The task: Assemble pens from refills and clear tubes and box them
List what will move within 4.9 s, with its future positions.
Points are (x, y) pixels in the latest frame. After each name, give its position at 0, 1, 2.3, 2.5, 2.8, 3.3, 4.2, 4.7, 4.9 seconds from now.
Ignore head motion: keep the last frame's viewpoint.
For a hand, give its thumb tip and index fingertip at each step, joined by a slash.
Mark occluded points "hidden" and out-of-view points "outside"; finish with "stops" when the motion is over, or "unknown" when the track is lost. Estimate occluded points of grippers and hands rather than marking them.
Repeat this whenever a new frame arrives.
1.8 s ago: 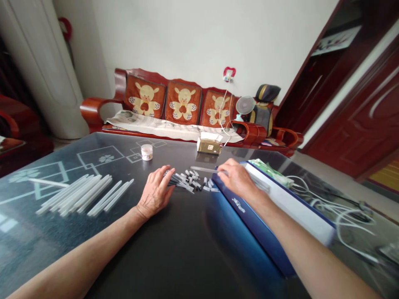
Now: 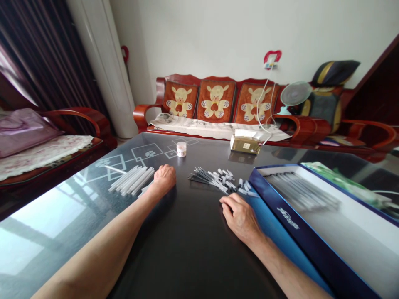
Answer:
clear pen tube: hidden (189, 202) hidden hidden (171, 173) hidden hidden hidden hidden
left hand: (171, 174)/(172, 177) (186, 192)/(195, 196) (188, 172)/(193, 167) (188, 173)/(193, 168) (191, 174)/(197, 170) (202, 183)/(206, 178) (199, 184)/(207, 178) (203, 183)/(205, 180) (204, 184)/(205, 184)
right hand: (225, 203)/(219, 203) (224, 186)/(221, 184) (223, 180)/(220, 179) (223, 180)/(219, 179) (224, 178)/(220, 177) (214, 184)/(207, 176) (239, 190)/(237, 192) (225, 179)/(225, 179) (212, 182)/(213, 181)

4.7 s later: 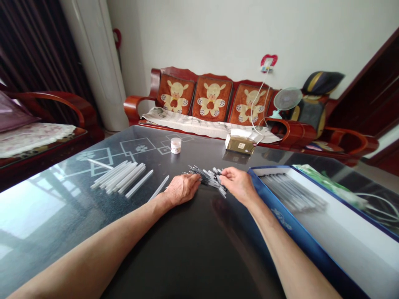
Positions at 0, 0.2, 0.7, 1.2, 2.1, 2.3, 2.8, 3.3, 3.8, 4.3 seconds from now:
clear pen tube: hidden hidden (184, 185) (184, 180) (185, 180) (184, 180) (184, 179) (184, 180) (185, 180) (194, 170)
left hand: (199, 182)/(201, 179) (200, 183)/(200, 183) (201, 185)/(201, 185) (201, 184)/(203, 181) (202, 184)/(203, 181) (202, 184)/(203, 180) (202, 184)/(204, 181) (202, 185)/(203, 182) (203, 185)/(202, 184) (198, 174)/(194, 181)
right hand: (221, 178)/(221, 178) (208, 181)/(209, 180) (206, 184)/(207, 183) (206, 184)/(205, 181) (207, 179)/(205, 186) (207, 177)/(205, 185) (207, 180)/(205, 185) (206, 180)/(204, 186) (204, 181)/(203, 186) (210, 175)/(206, 183)

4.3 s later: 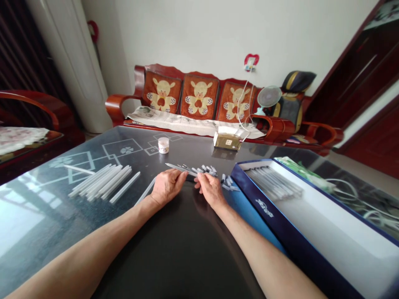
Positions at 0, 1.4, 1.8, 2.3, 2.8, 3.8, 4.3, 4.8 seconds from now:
clear pen tube: (181, 169) (182, 175) (183, 177) (182, 179) (184, 180) (263, 171) (264, 179) hidden
clear pen tube: (146, 191) (146, 191) (146, 191) (146, 191) (146, 191) (146, 191) (146, 191) (154, 188)
small translucent pen cap: hidden (211, 168) (197, 173) (194, 176) (192, 179) (251, 162) hidden hidden
left hand: (186, 172)/(182, 180) (190, 181)/(192, 178) (190, 180)/(193, 177) (190, 181)/(188, 185) (189, 182)/(185, 186) (183, 176)/(189, 162) (179, 176)/(180, 177) unknown
right hand: (198, 173)/(195, 181) (211, 167)/(210, 165) (200, 169)/(202, 167) (196, 173)/(197, 171) (193, 176)/(195, 175) (275, 176)/(270, 177) (268, 179)/(269, 180) (216, 186)/(212, 187)

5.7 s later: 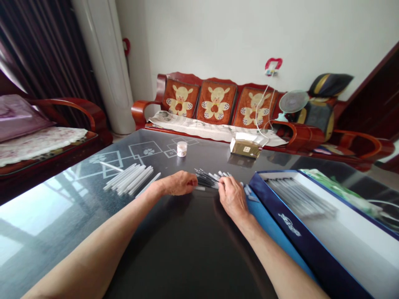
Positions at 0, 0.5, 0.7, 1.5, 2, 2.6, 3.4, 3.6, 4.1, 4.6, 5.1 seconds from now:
clear pen tube: (190, 187) (183, 175) (184, 176) (186, 181) (190, 184) (188, 185) (188, 185) (189, 185) (190, 186) (191, 183) (191, 183)
left hand: (190, 188)/(196, 188) (193, 175)/(196, 171) (193, 176)/(197, 173) (205, 182)/(204, 184) (204, 186)/(209, 180) (201, 184)/(208, 180) (203, 185)/(208, 177) (204, 185)/(207, 182) stops
right hand: (220, 183)/(218, 182) (224, 183)/(216, 178) (224, 183)/(216, 178) (216, 183)/(213, 179) (215, 186)/(207, 179) (239, 184)/(233, 182) (229, 180)/(228, 179) (219, 180)/(218, 178) (212, 185)/(212, 182) stops

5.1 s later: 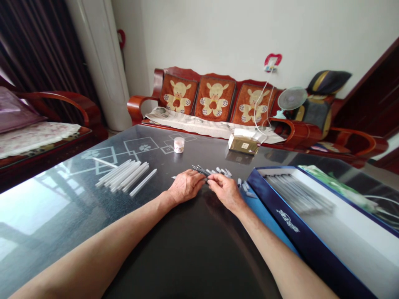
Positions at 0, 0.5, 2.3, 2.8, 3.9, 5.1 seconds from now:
clear pen tube: (188, 179) (188, 179) (194, 167) (193, 164) (196, 179) (199, 183)
left hand: (204, 181)/(205, 180) (205, 182)/(206, 181) (201, 168)/(196, 180) (195, 169)/(200, 165) (203, 181)/(203, 186) (204, 183)/(198, 186)
right hand: (209, 181)/(207, 180) (211, 182)/(210, 182) (209, 175)/(206, 182) (206, 183)/(204, 188) (213, 173)/(215, 174) (206, 181)/(207, 180)

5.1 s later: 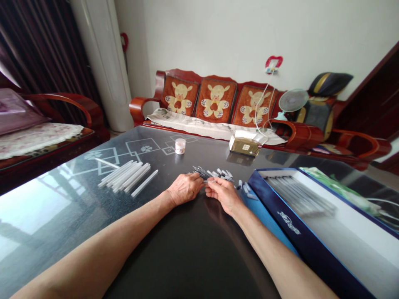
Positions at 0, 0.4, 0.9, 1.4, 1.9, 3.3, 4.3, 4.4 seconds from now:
clear pen tube: (199, 184) (208, 178) (292, 187) hidden hidden hidden hidden hidden
clear pen tube: (145, 183) (145, 183) (145, 183) (145, 183) (145, 183) (179, 198) (181, 176) (182, 177)
left hand: (205, 184)/(199, 187) (203, 180)/(207, 167) (197, 175)/(203, 166) (197, 175)/(203, 169) (194, 177)/(196, 177) (174, 195)/(181, 196) (191, 179)/(199, 175) (192, 181)/(200, 178)
right hand: (207, 182)/(208, 181) (215, 182)/(212, 182) (308, 199)/(305, 203) unknown

